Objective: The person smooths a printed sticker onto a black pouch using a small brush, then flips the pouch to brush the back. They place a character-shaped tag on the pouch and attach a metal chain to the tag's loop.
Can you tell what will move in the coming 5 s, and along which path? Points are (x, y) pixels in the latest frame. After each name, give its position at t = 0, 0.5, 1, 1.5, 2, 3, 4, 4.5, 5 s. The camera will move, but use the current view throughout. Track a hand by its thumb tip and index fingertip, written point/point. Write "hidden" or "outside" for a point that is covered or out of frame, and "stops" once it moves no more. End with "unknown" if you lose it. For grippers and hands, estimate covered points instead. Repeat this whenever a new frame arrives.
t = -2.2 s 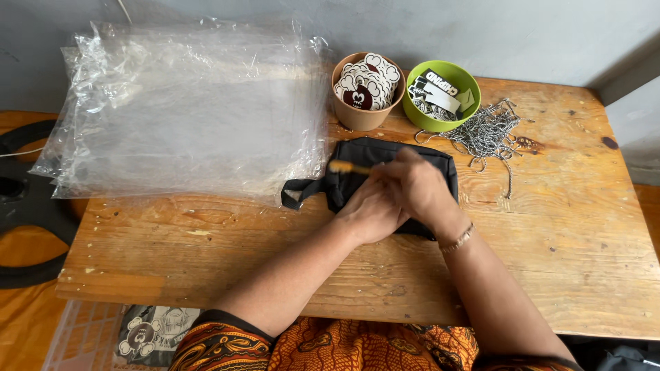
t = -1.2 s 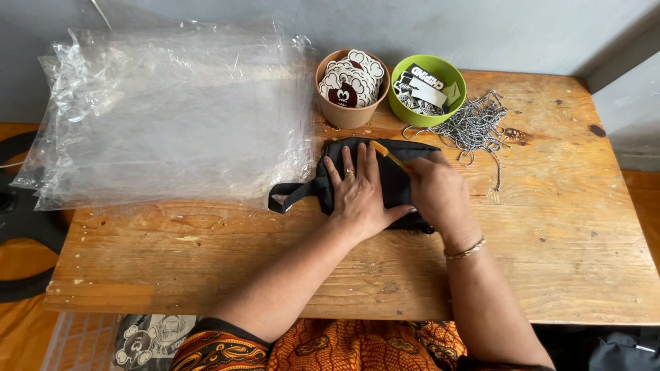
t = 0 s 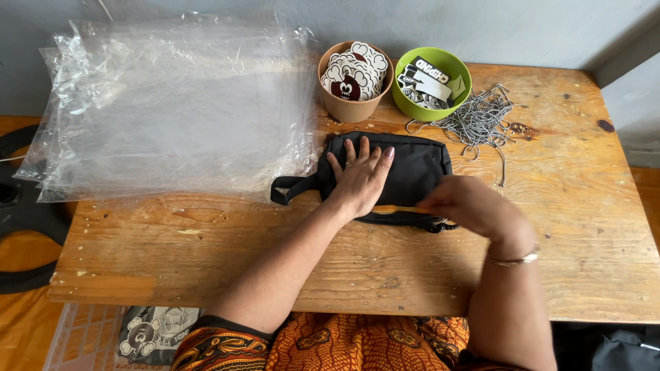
orange toothbrush: (409, 209) (386, 202) (445, 158) (397, 186) (398, 181) (453, 160) (473, 155) (446, 169) (400, 155)
left hand: (392, 148)/(376, 150) (390, 147)/(376, 151) (404, 198)/(375, 147) (409, 210)/(357, 129) (407, 210)/(366, 130) (411, 206)/(388, 155) (409, 210)/(376, 144) (410, 211)/(371, 145) (407, 207)/(371, 162)
right hand: (425, 212)/(417, 207) (391, 205)/(386, 204) (466, 172)/(460, 160) (410, 194)/(400, 183) (410, 186)/(404, 178) (465, 173)/(465, 161) (474, 174)/(479, 165) (447, 181)/(450, 170) (408, 170)/(407, 165)

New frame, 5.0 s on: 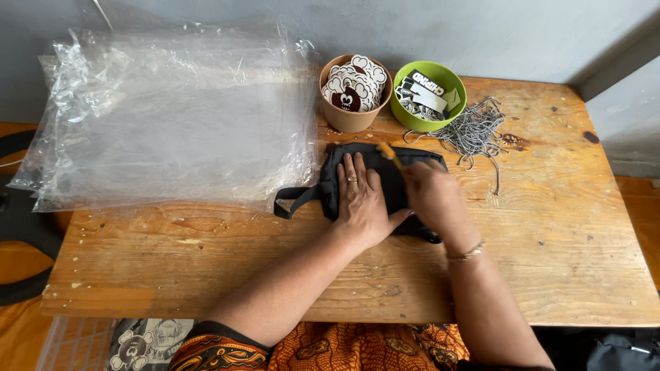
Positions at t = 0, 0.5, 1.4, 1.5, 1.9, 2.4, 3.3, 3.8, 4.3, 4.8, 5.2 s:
black pouch with white printed patch: (390, 190) (390, 190) (391, 191) (392, 192) (390, 190) (385, 188) (392, 193) (392, 192) (392, 191) (400, 194) (418, 177)
orange toothbrush: (398, 165) (398, 170) (401, 180) (420, 176) (406, 161) (378, 208) (431, 189) (473, 177) (444, 175) (465, 164) (497, 158)
left hand: (407, 216)/(370, 171) (407, 216)/(372, 171) (411, 218)/(371, 164) (412, 218)/(371, 164) (373, 156)/(360, 143) (358, 142)/(353, 132) (387, 192)/(383, 157) (383, 195)/(374, 155) (398, 197)/(379, 161) (397, 247)/(394, 188) (397, 180)/(408, 165)
right hand: (406, 179)/(405, 174) (409, 185)/(407, 180) (410, 190)/(406, 182) (431, 184)/(426, 176) (418, 176)/(414, 168) (384, 211)/(381, 208) (448, 198)/(443, 188) (476, 188)/(473, 177) (444, 182)/(456, 176) (451, 191)/(455, 161) (488, 172)/(477, 189)

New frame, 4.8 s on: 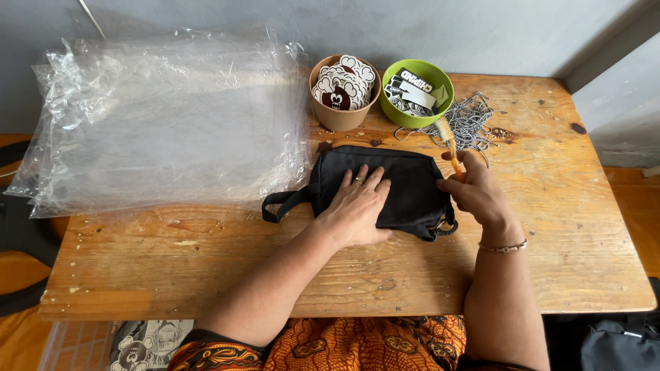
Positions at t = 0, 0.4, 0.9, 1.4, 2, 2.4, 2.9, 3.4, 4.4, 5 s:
black pouch with white printed patch: (392, 190) (407, 171) (384, 194) (380, 194) (380, 190) (381, 190) (380, 189) (376, 185) (379, 184) (382, 185)
orange toothbrush: (455, 159) (483, 150) (446, 165) (388, 187) (391, 176) (375, 184) (397, 179) (415, 167) (430, 206) (454, 190)
left hand: (390, 242)/(386, 184) (385, 174)/(396, 160) (382, 152)/(383, 141) (397, 213)/(353, 160) (399, 216)/(358, 147) (394, 212)/(360, 140) (397, 214)/(369, 149) (379, 167)/(353, 133) (381, 187)/(378, 157) (386, 194)/(377, 163)
right hand: (442, 185)/(445, 156) (475, 165)/(466, 182) (436, 169)/(448, 174) (403, 194)/(397, 186) (405, 183)/(399, 182) (385, 192)/(379, 187) (408, 185)/(405, 181) (427, 180)/(425, 175) (450, 206)/(448, 203) (469, 199)/(469, 191)

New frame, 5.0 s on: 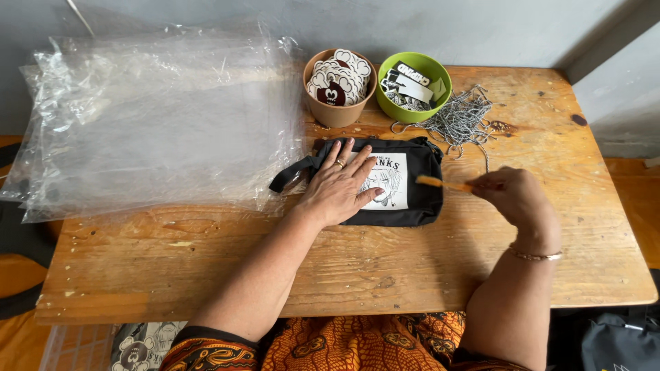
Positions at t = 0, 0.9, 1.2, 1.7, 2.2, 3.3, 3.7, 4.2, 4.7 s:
orange toothbrush: (453, 185) (433, 179) (467, 171) (428, 173) (443, 199) (390, 169) (383, 169) (469, 157) (435, 159)
left hand: (383, 191)/(375, 160) (387, 193)/(373, 158) (386, 193)/(372, 156) (375, 179)/(359, 130) (374, 186)/(360, 139) (385, 202)/(357, 156) (384, 212)/(353, 149) (383, 192)/(354, 148) (334, 166)/(333, 137)
right hand: (468, 195)/(468, 186) (451, 192)/(447, 183) (474, 181)/(473, 172) (449, 180)/(444, 173) (475, 204)/(473, 202) (415, 175)/(413, 169) (414, 180)/(407, 170) (487, 175)/(485, 163) (453, 175)/(452, 162)

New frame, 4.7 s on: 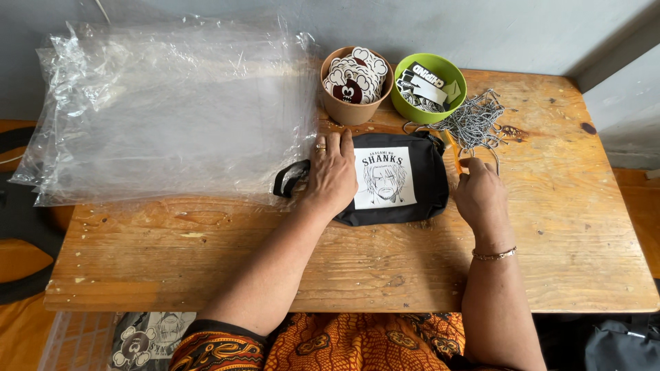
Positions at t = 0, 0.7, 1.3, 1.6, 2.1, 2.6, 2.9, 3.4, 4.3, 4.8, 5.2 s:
black pouch with white printed patch: (382, 178) (382, 212) (391, 203) (407, 196) (422, 192) (412, 189) (411, 187) (394, 202) (382, 200) (380, 196) (383, 194)
orange toothbrush: (457, 160) (375, 141) (388, 135) stops
left hand: (346, 163)/(347, 134) (371, 171)/(360, 165) (383, 162)/(371, 158) (381, 152)/(369, 152) (367, 170)/(368, 165) (366, 162)/(371, 151) (370, 156)/(367, 157) (370, 181)/(365, 156) (376, 195)/(372, 156) (378, 195)/(369, 160) (380, 195)/(375, 158)
right hand: (464, 177)/(463, 164) (405, 148)/(397, 143) (397, 164)/(396, 162) (430, 165)/(421, 162) (440, 158)/(434, 158) (428, 157)/(424, 155) (421, 156)/(422, 150) (400, 169)/(396, 161) (383, 166)/(386, 141) (375, 202)/(393, 169) (350, 231)/(371, 187)

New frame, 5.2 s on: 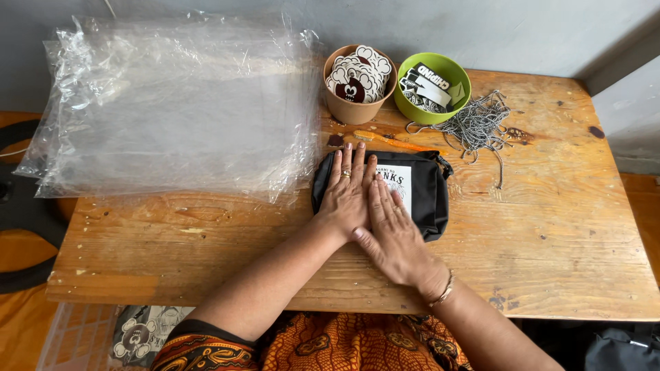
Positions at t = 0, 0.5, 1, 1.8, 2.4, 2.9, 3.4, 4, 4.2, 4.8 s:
left hand: (378, 195)/(375, 157) (370, 206)/(361, 167) (367, 214)/(356, 179) (354, 193)/(340, 177) (357, 192)/(342, 173) (354, 196)/(346, 166) (358, 193)/(345, 165) (358, 186)/(346, 159) (370, 178)/(357, 151) (382, 198)/(373, 162)
right hand: (346, 231)/(370, 187) (380, 203)/(412, 170) (374, 209)/(387, 174) (374, 210)/(398, 174) (373, 209)/(397, 176) (361, 203)/(355, 165) (386, 189)/(400, 162) (394, 197)/(412, 171) (359, 223)/(364, 189) (399, 214)/(412, 185)

